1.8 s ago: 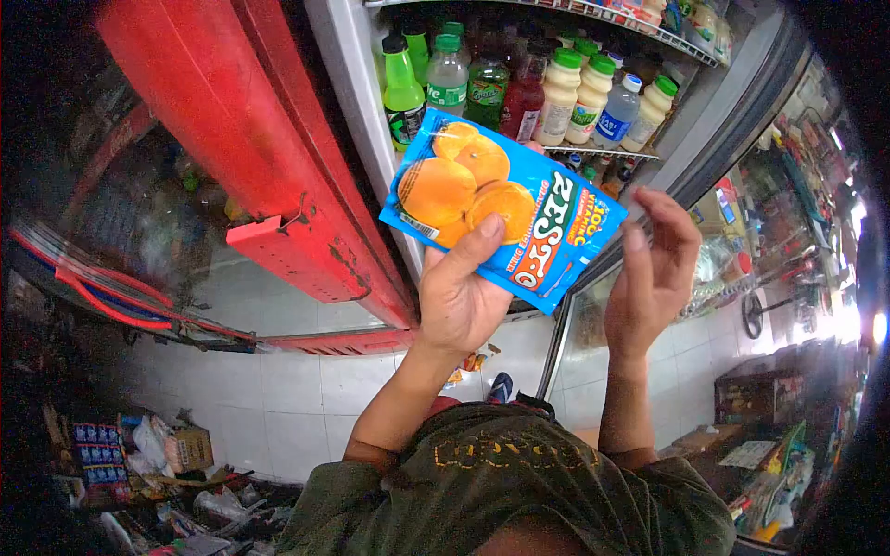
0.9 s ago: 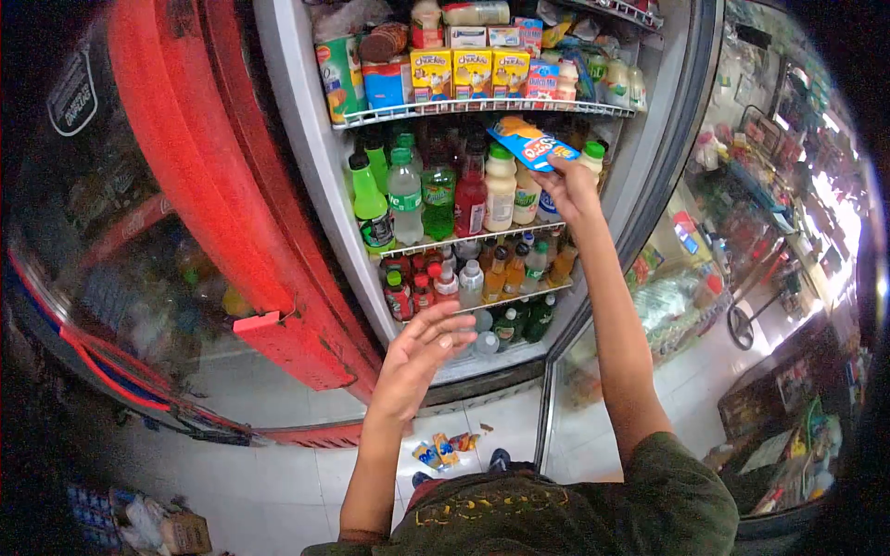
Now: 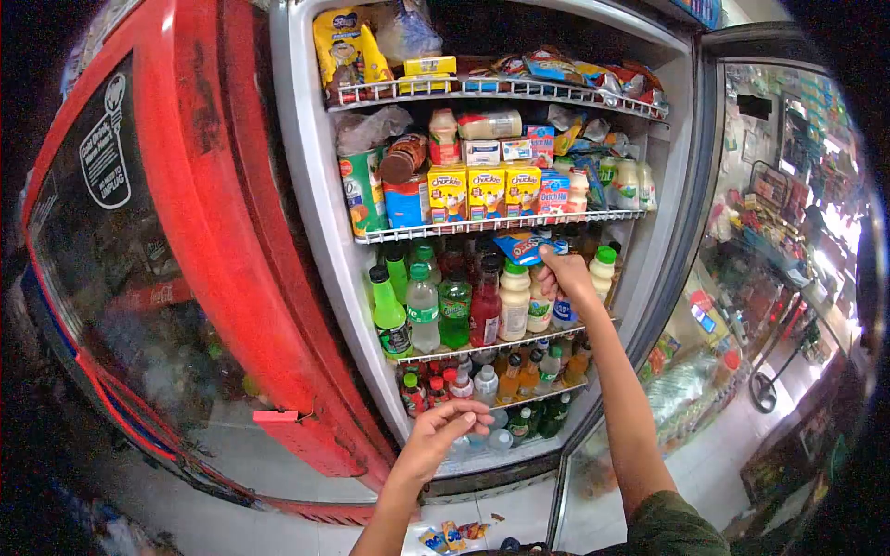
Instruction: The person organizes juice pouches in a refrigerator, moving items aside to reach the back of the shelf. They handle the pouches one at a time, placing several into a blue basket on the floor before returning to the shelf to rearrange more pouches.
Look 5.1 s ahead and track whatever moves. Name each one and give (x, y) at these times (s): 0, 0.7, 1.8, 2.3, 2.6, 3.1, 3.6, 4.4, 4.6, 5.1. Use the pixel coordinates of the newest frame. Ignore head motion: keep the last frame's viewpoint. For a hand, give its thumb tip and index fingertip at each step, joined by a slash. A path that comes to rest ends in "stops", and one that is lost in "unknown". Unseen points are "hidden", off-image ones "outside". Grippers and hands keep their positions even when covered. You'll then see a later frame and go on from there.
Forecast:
blue and brown chocolate drink pouch: (512, 67) (512, 67) (512, 67) (512, 67) (512, 67) (540, 78) hidden hidden hidden hidden
small yellow box: (430, 67) (430, 67) (446, 64) (447, 62) (450, 61) (454, 57) (456, 56) (462, 52) stops
left hand: (471, 416)/(485, 409) (495, 151)/(500, 137) (465, 59)/(458, 57) stops
right hand: (542, 248)/(543, 277) (580, 80)/(559, 49) (460, 43)/(447, 27) (478, 59)/(469, 50) (534, 85)/(502, 73) (498, 68)/(510, 54) (515, 34)/(513, 13) (461, 41)/(460, 19) (468, 33)/(458, 13) (514, 93)/(486, 81)

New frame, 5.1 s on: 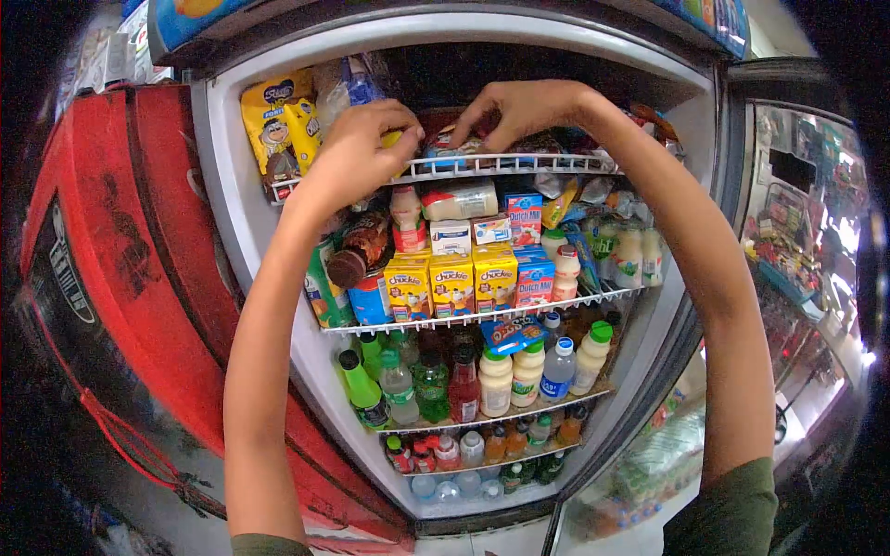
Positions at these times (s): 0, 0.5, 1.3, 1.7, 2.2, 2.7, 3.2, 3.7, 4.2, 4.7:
blue and brown chocolate drink pouch: (452, 145) (472, 139) (480, 150) (487, 149) (504, 92) (509, 94) (436, 71) (434, 89) (430, 86) hidden
left hand: (417, 132)/(411, 129) (442, 150)/(445, 134) (467, 170)/(467, 139) (461, 160)/(474, 143) (475, 83)/(498, 52) (392, 99)/(369, 99) (396, 91)/(375, 91) (399, 90)/(377, 93) (399, 91)/(378, 92) (391, 102)/(381, 105)
right hand: (483, 167)/(452, 148) (529, 167)/(488, 150) (514, 161)/(481, 140) (511, 156)/(483, 138) (495, 123)/(486, 89) (495, 76)/(498, 89) (396, 31)/(393, 35) (399, 76)/(404, 59) (431, 86)/(426, 60) unknown

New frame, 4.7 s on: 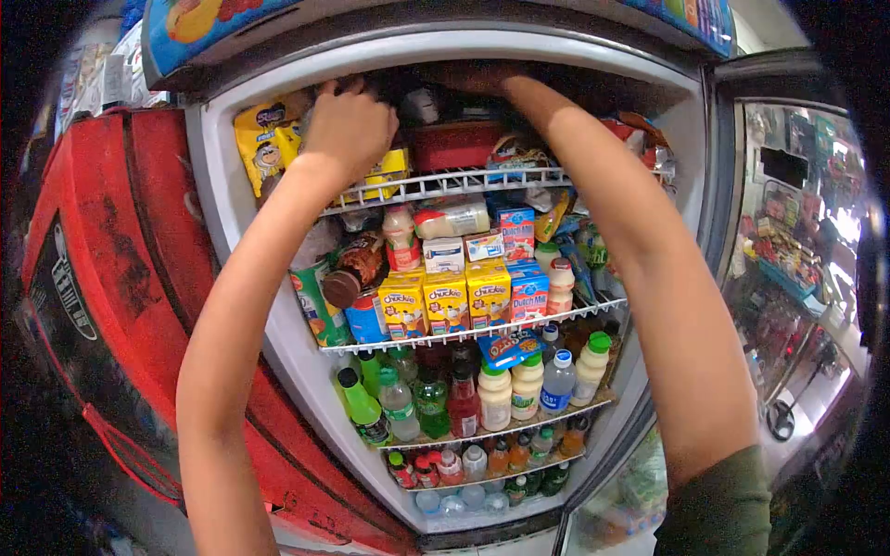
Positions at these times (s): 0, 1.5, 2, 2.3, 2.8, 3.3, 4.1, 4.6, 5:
blue and brown chocolate drink pouch: (519, 154) (519, 154) (534, 158) (537, 160) (497, 116) (488, 124) (484, 93) (475, 111) (481, 98)
left hand: (380, 122)/(371, 125) (391, 119)/(368, 128) (505, 174)/(509, 150) (518, 177)/(525, 155) (470, 81)/(465, 69) (424, 93)/(409, 96) (429, 113)/(419, 107) (426, 111)/(416, 107) (433, 94)/(428, 83)

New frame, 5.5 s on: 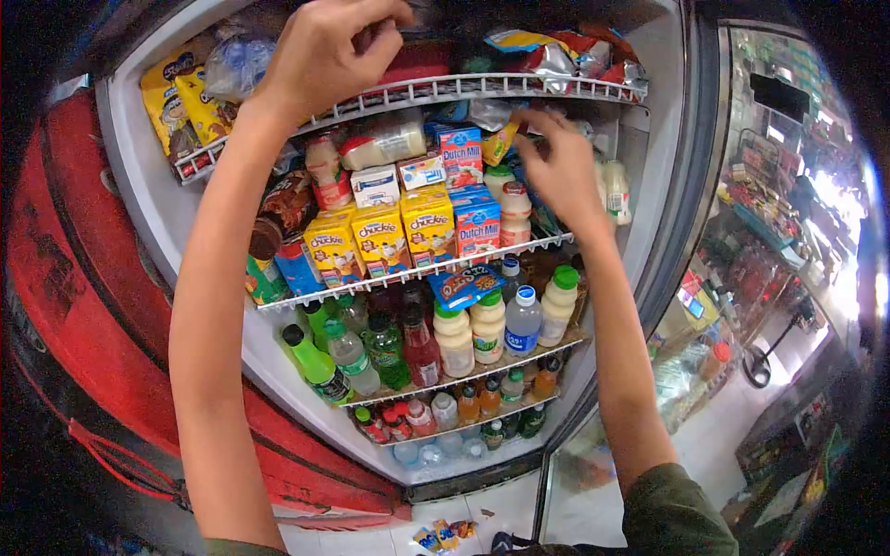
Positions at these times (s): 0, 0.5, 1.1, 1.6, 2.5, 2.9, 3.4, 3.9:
blue and brown chocolate drink pouch: hidden hidden (528, 147) (492, 161) hidden hidden hidden hidden
left hand: (400, 34)/(401, 18) (375, 152)/(391, 136) (462, 189)/(494, 111) (464, 191)/(464, 142) (315, 72)/(312, 70) (314, 76)/(311, 71) stops
right hand: (516, 135)/(526, 113) (499, 139)/(504, 106) (542, 184)/(556, 152) (555, 198)/(579, 127) outside outside (283, 2)/outside (365, 106)/(368, 92)

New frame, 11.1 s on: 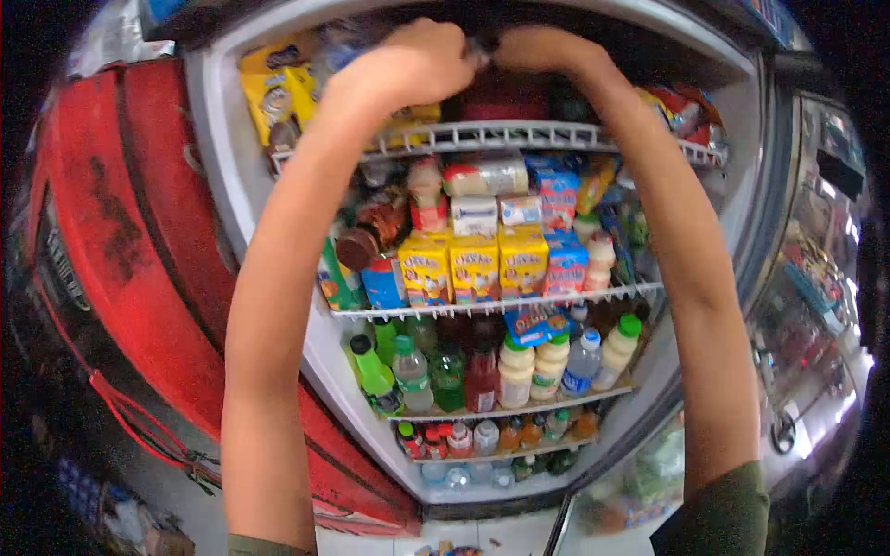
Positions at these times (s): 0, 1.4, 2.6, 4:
blue drink pouch: (622, 250) (638, 253) (494, 47) hidden
left hand: (477, 60)/(451, 57) (581, 234)/(604, 213) (470, 46)/(465, 13) (473, 109)/(452, 113)
right hand: (496, 71)/(501, 58) (665, 260)/(670, 238) (555, 68)/(506, 20) (598, 118)/(591, 93)

